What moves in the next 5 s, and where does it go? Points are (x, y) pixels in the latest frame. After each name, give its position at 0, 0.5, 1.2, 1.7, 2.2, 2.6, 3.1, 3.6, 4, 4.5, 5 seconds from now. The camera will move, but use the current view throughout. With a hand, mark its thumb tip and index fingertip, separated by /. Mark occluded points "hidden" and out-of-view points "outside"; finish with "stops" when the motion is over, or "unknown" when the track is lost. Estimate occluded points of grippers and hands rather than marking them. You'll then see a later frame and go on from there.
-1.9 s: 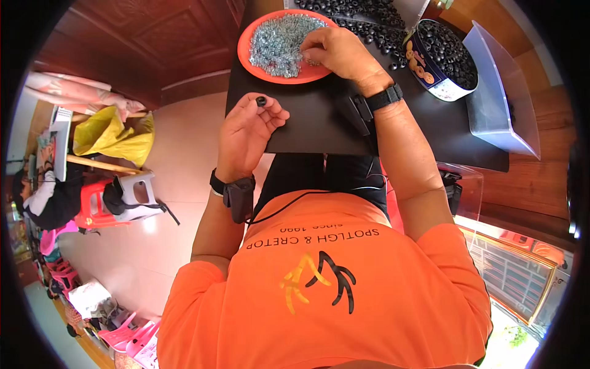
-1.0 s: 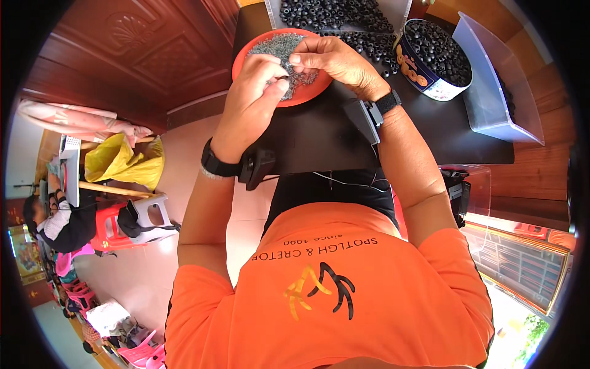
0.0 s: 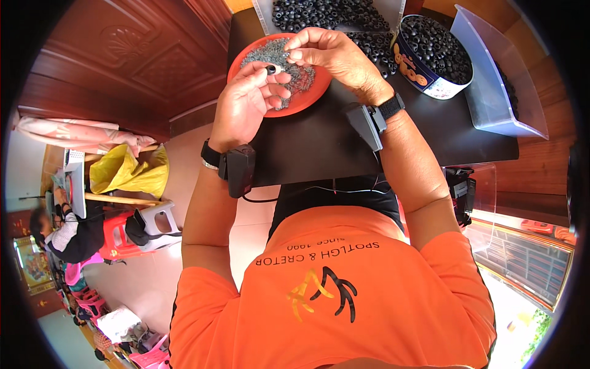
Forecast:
black plastic bead shell: (271, 69) (277, 79) (307, 39) (310, 49) (314, 52) (323, 61) (323, 62) stops
small black plastic ring: hidden hidden hidden hidden hidden (344, 43) (331, 51) (326, 56) (324, 58) (332, 49) (320, 60)
tiny clear bluish insert: (288, 53) (278, 77) hidden hidden hidden hidden hidden hidden hidden hidden hidden
left hand: (260, 68)/(273, 67) (268, 78)/(279, 80) (294, 37)/(310, 44) (295, 45)/(313, 52) (299, 50)/(318, 56) (308, 59)/(327, 66) (311, 60)/(329, 64) (312, 62)/(327, 65) (312, 61)/(327, 66) (312, 61)/(329, 69) (308, 61)/(324, 65)
right hand: (292, 54)/(285, 51) (284, 75)/(283, 74) (350, 29)/(344, 17) (367, 50)/(372, 49) (355, 47)/(355, 45) (349, 39)/(336, 39) (339, 47)/(327, 47) (335, 54)/(324, 55) (330, 54)/(324, 57) (339, 45)/(329, 47) (326, 59)/(322, 55)

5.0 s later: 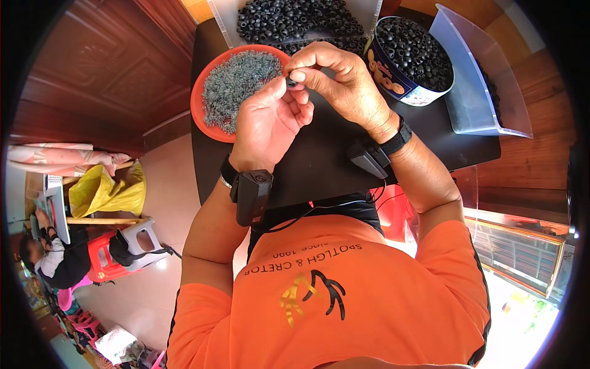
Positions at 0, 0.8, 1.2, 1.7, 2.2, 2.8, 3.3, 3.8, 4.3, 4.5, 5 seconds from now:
black plastic bead shell: hidden hidden hidden hidden hidden hidden (282, 74) (285, 73) (288, 77) (286, 76) (221, 65)
left hand: (277, 78)/(295, 82) (274, 75)/(292, 75) (274, 74)/(292, 74) (269, 76)/(293, 73) (263, 70)/(280, 73) (265, 73)/(282, 76) (275, 77)/(290, 74) (275, 78)/(291, 73) (275, 76)/(290, 76) (274, 77)/(288, 78) (212, 68)/(228, 66)
right hand: (296, 75)/(292, 71) (293, 96)/(290, 72) (292, 92)/(294, 72) (298, 76)/(301, 61) (470, 26)/(473, 18) (327, 55)/(328, 49) (296, 81)/(286, 65) (295, 81)/(286, 69) (298, 78)/(287, 72) (295, 74)/(289, 67) (330, 66)/(330, 62)

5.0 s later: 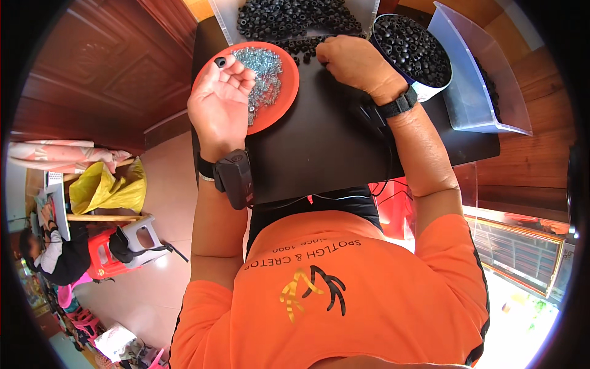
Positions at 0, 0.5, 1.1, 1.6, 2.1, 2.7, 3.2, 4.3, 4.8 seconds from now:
black plastic bead shell: (220, 62) (219, 61) (226, 61) (232, 61) (266, 65) (279, 74) hidden (274, 70) (273, 69)
tiny clear bluish insert: hidden hidden hidden hidden (287, 48) (278, 72) hidden (274, 69) (273, 69)
left hand: (212, 64)/(227, 62) (209, 63)/(229, 60) (217, 63)/(233, 62) (220, 62)/(240, 61) (246, 63)/(270, 66) (266, 71)/(288, 70) (267, 68)/(288, 66) (259, 68)/(278, 69) (260, 69)/(276, 70)
right hand: (328, 62)/(328, 59) (292, 107)/(288, 94) (295, 95)/(290, 89) (290, 95)/(289, 94) (294, 48)/(285, 43) (288, 75)/(277, 68) (286, 73)/(275, 61) (326, 50)/(319, 42) (345, 58)/(341, 52)

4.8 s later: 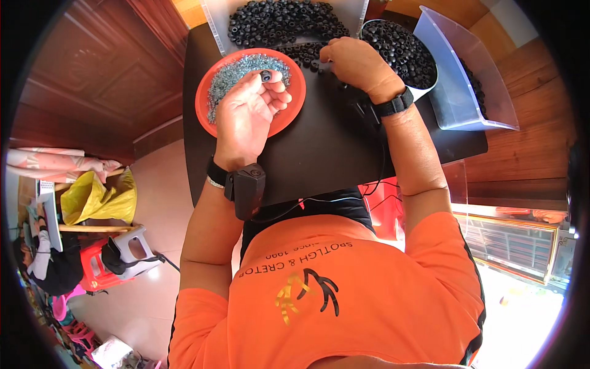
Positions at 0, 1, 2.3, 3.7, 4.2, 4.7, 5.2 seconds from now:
small black plastic ring: hidden (299, 56) (275, 74) hidden hidden hidden hidden
black plastic bead shell: hidden hidden hidden hidden hidden (288, 62) (277, 80)
left hand: (252, 75)/(268, 77) (254, 77)/(271, 78) (259, 78)/(280, 78) (252, 75)/(266, 76) (245, 76)/(263, 77) (252, 76)/(270, 77) (267, 80)/(279, 81)
right hand: (333, 64)/(330, 58) (305, 59)/(295, 55) (283, 80)/(275, 68) (450, 12)/(459, 9) (318, 55)/(317, 45) (295, 68)/(289, 56) (284, 86)/(274, 71)

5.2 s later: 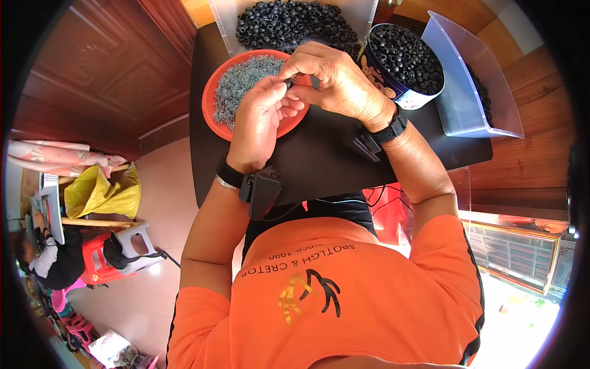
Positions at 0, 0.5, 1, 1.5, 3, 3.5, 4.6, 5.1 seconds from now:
black plastic bead shell: (289, 83) (291, 85) (291, 87) (295, 94) (246, 73) (253, 72) (288, 85) (296, 89)
left hand: (278, 83)/(290, 85) (282, 85)/(296, 87) (280, 85)/(293, 88) (285, 87)/(296, 98) (236, 73)/(249, 75) (240, 72)/(255, 73) (279, 81)/(289, 88) (289, 87)/(295, 94)
right hand: (294, 90)/(285, 75) (299, 85)/(293, 80) (303, 82)/(302, 79) (302, 93)/(301, 91) (300, 85)/(294, 80) (291, 103)/(287, 103) (303, 78)/(302, 72) (305, 84)/(305, 78)

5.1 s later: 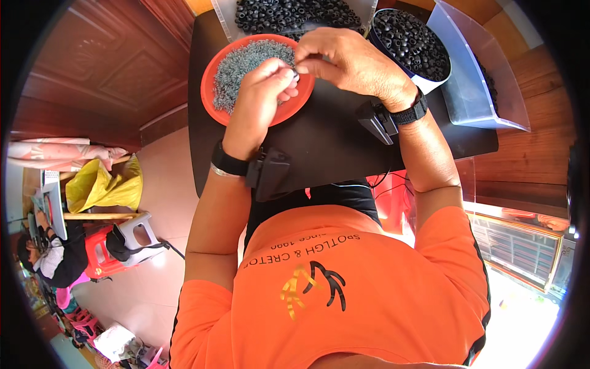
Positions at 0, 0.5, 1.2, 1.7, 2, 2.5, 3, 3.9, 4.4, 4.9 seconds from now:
black plastic bead shell: (295, 73) (263, 57) (268, 55) (275, 60) (280, 62) stops
small black plastic ring: (296, 79) (296, 79) (292, 64) (289, 50) (288, 52) (286, 56) (281, 57) stops
tiny clear bluish insert: (295, 70) (263, 57) (268, 55) (275, 60) (280, 62) hidden hidden hidden hidden hidden
left hand: (287, 70)/(295, 78) (250, 55)/(265, 61) (252, 56)/(266, 55) (261, 60)/(276, 64) (266, 61)/(282, 65) (271, 62)/(285, 64) (267, 61)/(286, 60) (265, 62)/(284, 61) (260, 59)/(282, 58) (265, 60)/(285, 59)
right hand: (305, 67)/(304, 61) (300, 64)/(300, 59) (299, 72)/(295, 63) (299, 50)/(290, 45) (298, 51)/(289, 46) (294, 59)/(287, 53) (291, 72)/(283, 54) (289, 58)/(283, 50) (286, 61)/(279, 49) (288, 60)/(286, 47)

